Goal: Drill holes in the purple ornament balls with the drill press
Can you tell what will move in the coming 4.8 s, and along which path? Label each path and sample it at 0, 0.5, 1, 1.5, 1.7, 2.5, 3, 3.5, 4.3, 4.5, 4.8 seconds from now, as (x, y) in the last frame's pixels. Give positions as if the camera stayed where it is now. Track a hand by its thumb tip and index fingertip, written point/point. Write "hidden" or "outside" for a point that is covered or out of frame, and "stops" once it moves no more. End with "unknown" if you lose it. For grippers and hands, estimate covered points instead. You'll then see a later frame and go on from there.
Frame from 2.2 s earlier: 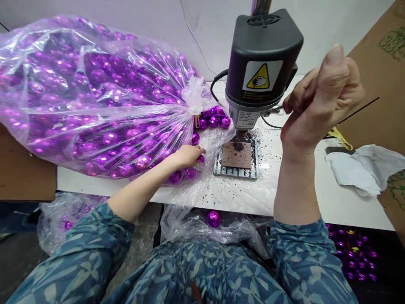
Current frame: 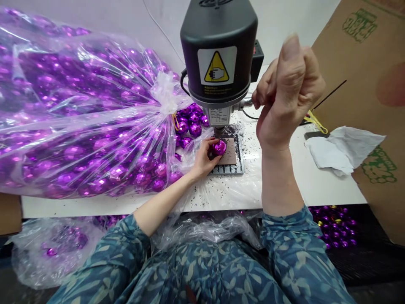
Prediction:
purple ornament ball: (186, 143) (186, 143) (186, 143) (186, 143) (186, 143) (186, 142) (190, 134) (214, 143) (220, 147) stops
left hand: (223, 156)/(218, 142) (226, 154)/(214, 143) (226, 154)/(215, 144) (226, 154)/(215, 145) (226, 153)/(215, 144) (188, 142)/(190, 137) (188, 133)/(186, 129) (218, 147)/(207, 142) (221, 154)/(217, 143) stops
right hand: (295, 42)/(260, 80) (302, 47)/(272, 93) (276, 95)/(271, 130) (265, 126)/(261, 146) (277, 80)/(266, 125) (297, 32)/(275, 89) (295, 36)/(275, 92) (299, 43)/(274, 93) (295, 49)/(272, 97) (297, 50)/(274, 98) (300, 56)/(275, 108)

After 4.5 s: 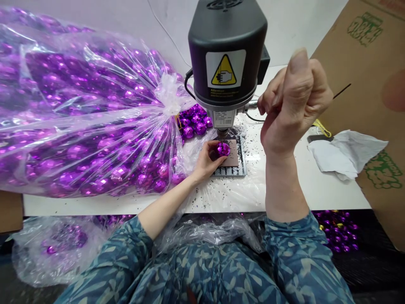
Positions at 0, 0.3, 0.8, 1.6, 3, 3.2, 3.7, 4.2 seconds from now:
purple ornament ball: (200, 129) (200, 129) (200, 129) (200, 129) (199, 141) (206, 155) (214, 149) (220, 148)
left hand: (226, 156)/(219, 144) (226, 156)/(218, 145) (227, 156)/(218, 145) (224, 156)/(216, 145) (192, 132)/(195, 132) (208, 152)/(208, 150) (213, 145)/(213, 142) (224, 155)/(219, 141)
right hand: (308, 56)/(280, 102) (312, 63)/(281, 113) (279, 106)/(276, 137) (297, 57)/(279, 108) (310, 43)/(282, 100) (308, 46)/(284, 99) (310, 53)/(281, 102) (316, 58)/(280, 106)

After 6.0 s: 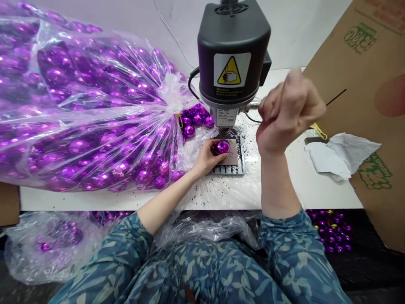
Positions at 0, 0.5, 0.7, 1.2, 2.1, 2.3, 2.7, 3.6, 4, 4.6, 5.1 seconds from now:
purple ornament ball: (222, 148) (200, 223) hidden hidden hidden hidden hidden hidden hidden hidden hidden
purple ornament ball: (189, 132) (189, 132) (189, 132) (197, 132) (220, 146) (223, 147) (223, 148) (224, 148) (222, 147) (201, 217) hidden
purple ornament ball: hidden hidden hidden hidden (184, 139) (184, 139) (184, 139) hidden hidden hidden (190, 132)
left hand: (227, 154)/(219, 142) (204, 232)/(206, 216) (195, 151)/(202, 149) (199, 131)/(197, 124) (223, 152)/(215, 142) (225, 155)/(219, 142) (227, 154)/(220, 143) (227, 155)/(219, 143) (225, 155)/(217, 145) (201, 174)/(209, 174) (194, 136)/(195, 129)
right hand: (297, 79)/(274, 120) (304, 49)/(281, 94) (308, 46)/(280, 95) (311, 45)/(282, 98) (312, 58)/(281, 102) (313, 61)/(281, 102) (297, 80)/(277, 124) (274, 125)/(265, 144) (302, 52)/(279, 108) (312, 30)/(286, 85) (328, 26)/(286, 88)

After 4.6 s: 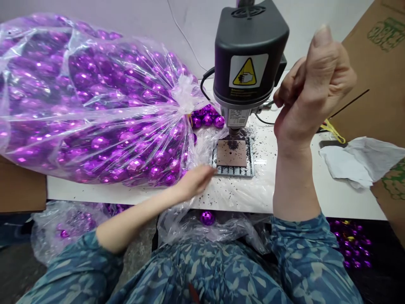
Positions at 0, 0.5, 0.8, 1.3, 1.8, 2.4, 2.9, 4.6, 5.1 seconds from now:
purple ornament ball: hidden (201, 132) (212, 140) (225, 147) (233, 147) (234, 149) (234, 148) (207, 228) hidden
left hand: (209, 175)/(217, 175) (203, 136)/(205, 130) (205, 131)/(213, 131) (226, 150)/(220, 141) (232, 156)/(227, 142) (236, 156)/(227, 145) (235, 157)/(227, 146) (199, 237)/(219, 236) (211, 129)/(215, 128)
right hand: (334, 33)/(303, 87) (353, 29)/(303, 90) (350, 29)/(304, 90) (348, 37)/(290, 89) (338, 44)/(288, 90) (323, 70)/(289, 119) (296, 111)/(287, 141) (367, 6)/(305, 73) (361, 5)/(305, 76)

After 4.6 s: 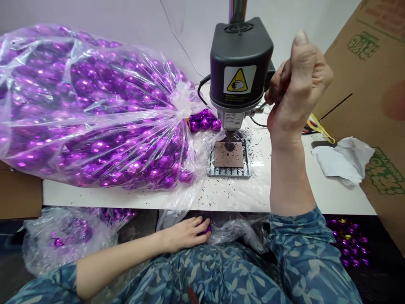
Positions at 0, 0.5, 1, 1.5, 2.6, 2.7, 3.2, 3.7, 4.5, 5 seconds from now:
drill press feed lever: (264, 106) (264, 104) (266, 103) (266, 105) (264, 108) (264, 108) (261, 111) (262, 115) (261, 109) (262, 104)
purple ornament ball: (216, 125) (216, 124) (219, 136) (222, 148) (230, 149) (230, 149) (230, 149) (230, 149) (211, 224) hidden
left hand: (199, 238)/(218, 236) (209, 132)/(212, 131) unknown
right hand: (329, 30)/(290, 80) (324, 29)/(290, 82) (338, 27)/(290, 85) (347, 24)/(290, 83) (324, 52)/(283, 100) (321, 60)/(283, 110) (292, 106)/(277, 139) (277, 131)/(268, 149) (304, 55)/(282, 86) (317, 42)/(288, 96)

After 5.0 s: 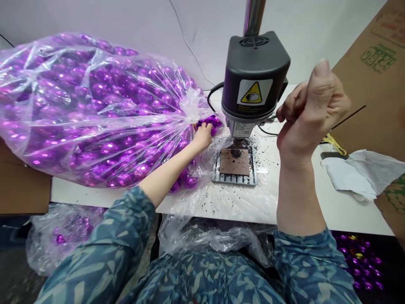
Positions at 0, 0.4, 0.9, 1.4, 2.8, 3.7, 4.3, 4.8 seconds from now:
drill press feed lever: (275, 117) (276, 118) (277, 121) (281, 122) (274, 127) (274, 117) stops
purple ornament ball: (209, 129) (214, 125) (228, 163) (236, 157) (239, 157) hidden hidden hidden
purple ornament ball: hidden hidden (206, 146) (206, 146) (206, 146) (206, 146) (207, 142) (222, 155)
left hand: (211, 136)/(215, 132) (217, 133)/(218, 125) (224, 162)/(223, 154) (234, 162)/(230, 151) (239, 164)/(233, 152) (215, 245)/(218, 234) (210, 147)/(210, 140) (223, 155)/(219, 149)
right hand: (340, 62)/(302, 110) (333, 57)/(303, 113) (335, 66)/(301, 109) (342, 77)/(298, 111) (288, 141)/(280, 159) (342, 56)/(308, 108) (332, 57)/(304, 109) (338, 63)/(303, 110)

